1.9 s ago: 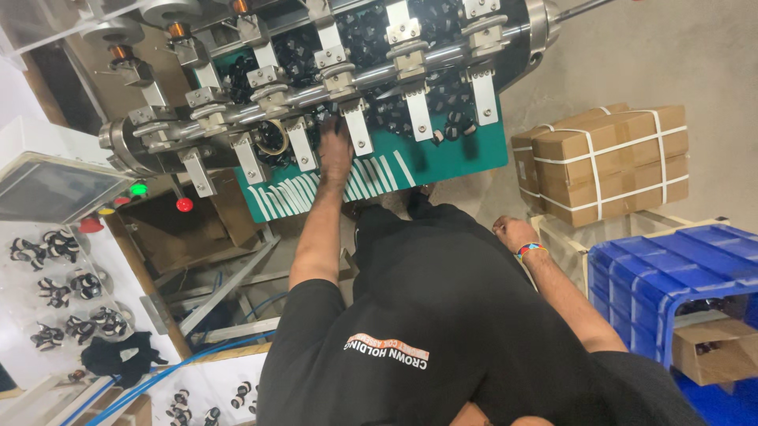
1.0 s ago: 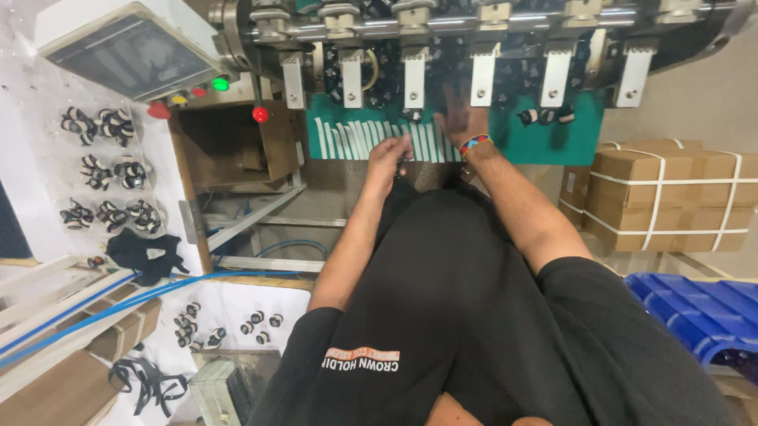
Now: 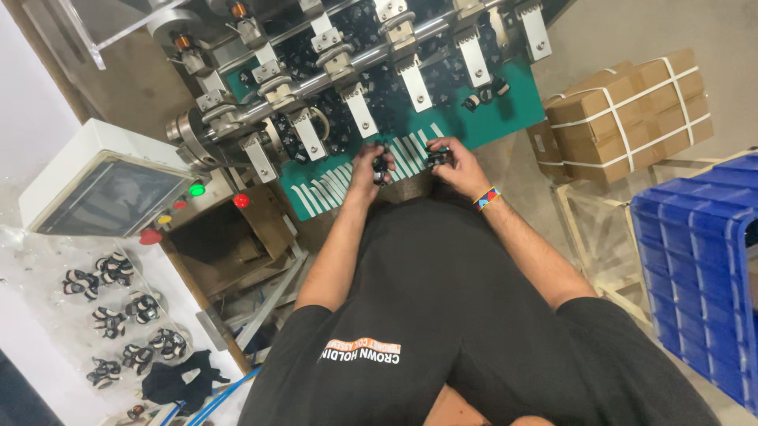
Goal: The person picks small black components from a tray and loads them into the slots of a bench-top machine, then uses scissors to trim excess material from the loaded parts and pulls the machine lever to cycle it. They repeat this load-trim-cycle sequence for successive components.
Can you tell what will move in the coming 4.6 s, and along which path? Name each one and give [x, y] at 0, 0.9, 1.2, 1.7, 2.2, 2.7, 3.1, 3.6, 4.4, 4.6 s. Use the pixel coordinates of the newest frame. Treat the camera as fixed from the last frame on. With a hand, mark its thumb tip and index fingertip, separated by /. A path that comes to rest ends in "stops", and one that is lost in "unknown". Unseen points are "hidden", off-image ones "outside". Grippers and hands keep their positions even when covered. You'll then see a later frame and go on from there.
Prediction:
black plastic bobbin: hidden hidden [493, 132] [532, 80] [530, 70] [534, 64] stops
black plastic bobbin: hidden hidden hidden hidden hidden [482, 124] [486, 108] [476, 93] stops
black plastic bobbin: hidden hidden hidden hidden hidden hidden hidden hidden [444, 138] [429, 140]
left hand: [382, 139]/[384, 139] [447, 127]/[458, 120] [467, 127]/[477, 127] [458, 123]/[467, 117] [453, 131]/[454, 124] [459, 120]/[467, 123] [456, 131]/[465, 129] [437, 152]/[438, 140] [423, 135]/[430, 141] [403, 140]/[422, 146]
right hand: [435, 167]/[432, 147] [479, 138]/[474, 133] [484, 140]/[488, 127] [521, 80]/[506, 82] [518, 72]/[508, 77] [472, 132]/[467, 121] [470, 114]/[463, 106] [472, 95]/[463, 97] [438, 153]/[433, 133] [430, 138]/[427, 133]

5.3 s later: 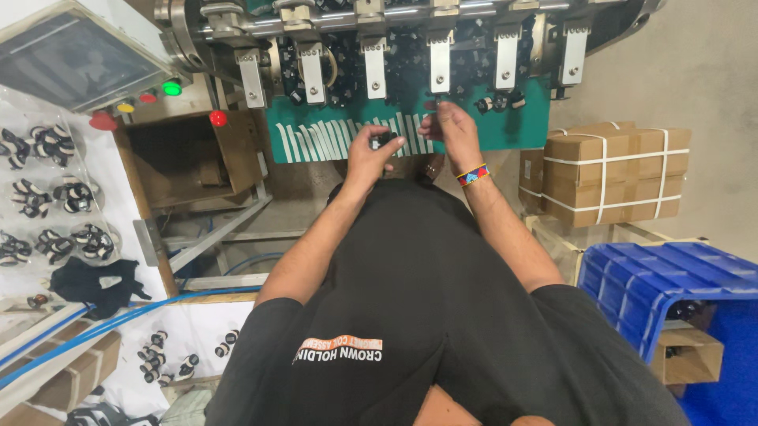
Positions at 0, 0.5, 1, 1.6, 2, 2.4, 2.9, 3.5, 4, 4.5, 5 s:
black plastic bobbin: hidden [391, 132] [376, 110] stops
black plastic bobbin: hidden hidden hidden [330, 133] [321, 115] stops
black plastic bobbin: hidden hidden hidden hidden [299, 179] [292, 145] [282, 148] [264, 122] stops
copper-wound bobbin: hidden hidden hidden hidden hidden hidden hidden hidden hidden [302, 136] [331, 141]
left hand: [399, 141]/[388, 132] [387, 142]/[390, 120] [367, 149]/[371, 133] [347, 144]/[346, 118] [321, 143]/[327, 145] [313, 148]/[319, 137] [299, 143]/[305, 150] [280, 130]/[287, 130] [303, 109]/[298, 82] [311, 138]/[295, 125] [317, 147]/[328, 144]
right hand: [437, 108]/[426, 110] [396, 138]/[397, 126] [399, 112]/[393, 110] [362, 140]/[365, 129] [347, 123]/[347, 118] [346, 123]/[348, 119] [351, 122]/[352, 121] [299, 133]/[298, 129] [339, 151]/[339, 145] [329, 166]/[335, 141] [323, 150]/[323, 127]

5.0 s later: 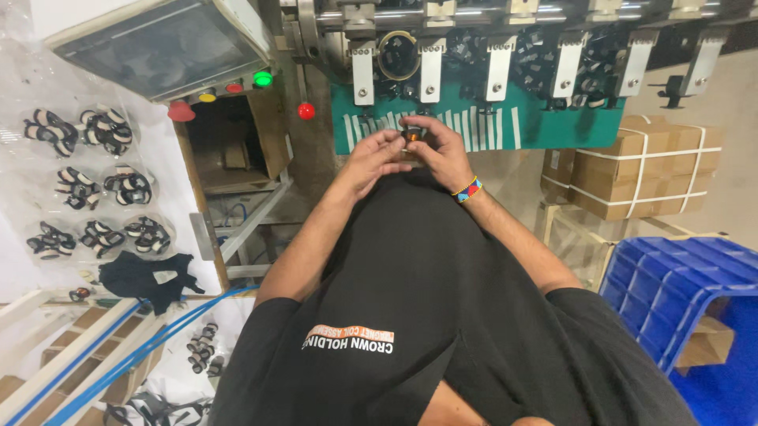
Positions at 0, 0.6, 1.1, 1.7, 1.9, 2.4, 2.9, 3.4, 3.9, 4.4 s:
copper-wound bobbin: [413, 135] [450, 126] [482, 143] [452, 149] [453, 184] [457, 145] [459, 145] [497, 141] [459, 141] [482, 124]
white tape strip: [516, 128] [516, 128] [516, 128] [516, 128] [516, 128] [516, 128] [512, 145] [507, 166] [469, 150] hidden
left hand: [397, 141]/[404, 136] [441, 127]/[444, 116] [480, 146]/[478, 136] [450, 159]/[446, 136] [449, 191]/[451, 175] [452, 151]/[451, 138] [465, 157]/[454, 138] [492, 160]/[497, 131] [457, 150]/[458, 130] [486, 129]/[491, 110]
right hand: [410, 145]/[408, 121] [481, 147]/[480, 121] [524, 151]/[520, 148] [482, 183]/[481, 180] [469, 169]/[468, 166] [471, 175]/[465, 176] [505, 109]/[512, 99] [499, 142]/[505, 130] [483, 162]/[478, 163] [545, 136]/[545, 129]

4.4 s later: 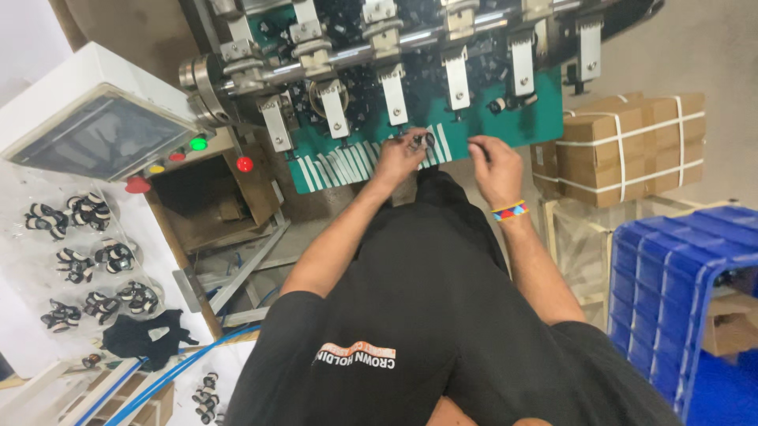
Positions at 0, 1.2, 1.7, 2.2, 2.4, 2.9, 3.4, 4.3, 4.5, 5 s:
small dark snips: hidden hidden hidden hidden hidden hidden [453, 136] [489, 160] [518, 127] hidden
left hand: [427, 145]/[428, 127] [233, 143]/[241, 144] [187, 154]/[223, 136] [333, 165]/[342, 168] [420, 162]/[415, 157] [446, 106]/[430, 85] [453, 145]/[442, 119] [448, 191]/[443, 152] [444, 162]/[437, 143] [477, 95]/[483, 82]
right hand: [472, 143]/[471, 136] [670, 27]/[666, 45] outside [554, 83]/[561, 78] [490, 137]/[490, 131] [474, 144]/[473, 136] [463, 142]/[457, 134] [479, 161]/[488, 150] [505, 123]/[517, 112] [484, 141]/[487, 127]

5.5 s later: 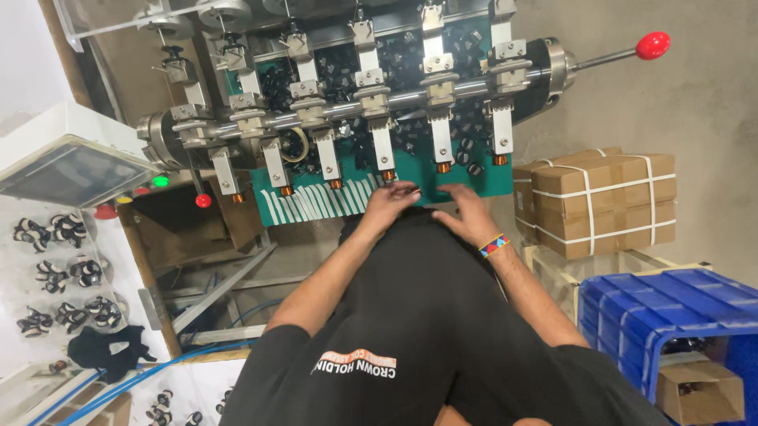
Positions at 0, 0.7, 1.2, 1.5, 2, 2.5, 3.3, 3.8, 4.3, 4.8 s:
copper-wound bobbin: [409, 192] [324, 218] [363, 222] [365, 189] [354, 189] [358, 204] [321, 221] [325, 226] [323, 210] [330, 219]
left hand: [420, 193]/[418, 180] [324, 229]/[316, 215] [360, 201]/[373, 209] [370, 181]/[374, 169] [361, 188]/[363, 175] [345, 198]/[366, 200] [319, 229]/[320, 214] [328, 233]/[331, 215] [324, 217]/[322, 196] [336, 228]/[332, 209]
right hand: [436, 212]/[441, 186] [338, 234]/[329, 206] [359, 194]/[362, 191] [370, 217]/[372, 212] [402, 220]/[398, 213] [403, 241]/[407, 206] [335, 254]/[332, 253] [340, 256]/[337, 254] [365, 243]/[359, 247] [344, 240]/[348, 240]

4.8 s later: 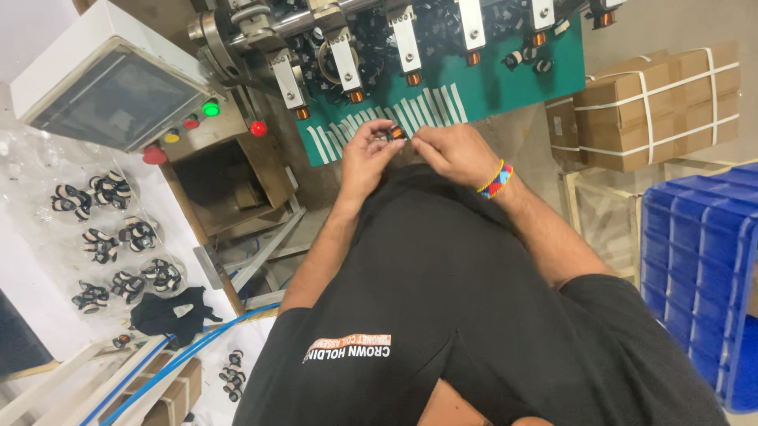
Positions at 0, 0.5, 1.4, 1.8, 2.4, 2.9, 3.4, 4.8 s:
copper-wound bobbin: [393, 134] [415, 145] [432, 95] [426, 105] [415, 125] [427, 149] [411, 159] [503, 98]
white tape strip: [458, 103] [458, 103] [458, 103] [458, 103] [433, 147] [429, 148] [404, 160] [502, 95]
left hand: [401, 143]/[393, 123] [419, 157]/[419, 140] [433, 103]/[428, 84] [428, 114]/[420, 98] [419, 138]/[405, 114] [422, 161]/[424, 136] [400, 160]/[408, 153] [494, 115]/[483, 64]
right hand: [420, 145]/[421, 148] [435, 136]/[433, 140] [455, 123]/[454, 135] [464, 111]/[466, 92] [436, 137]/[431, 127] [435, 154]/[436, 131] [429, 159]/[426, 156] [507, 119]/[510, 65]

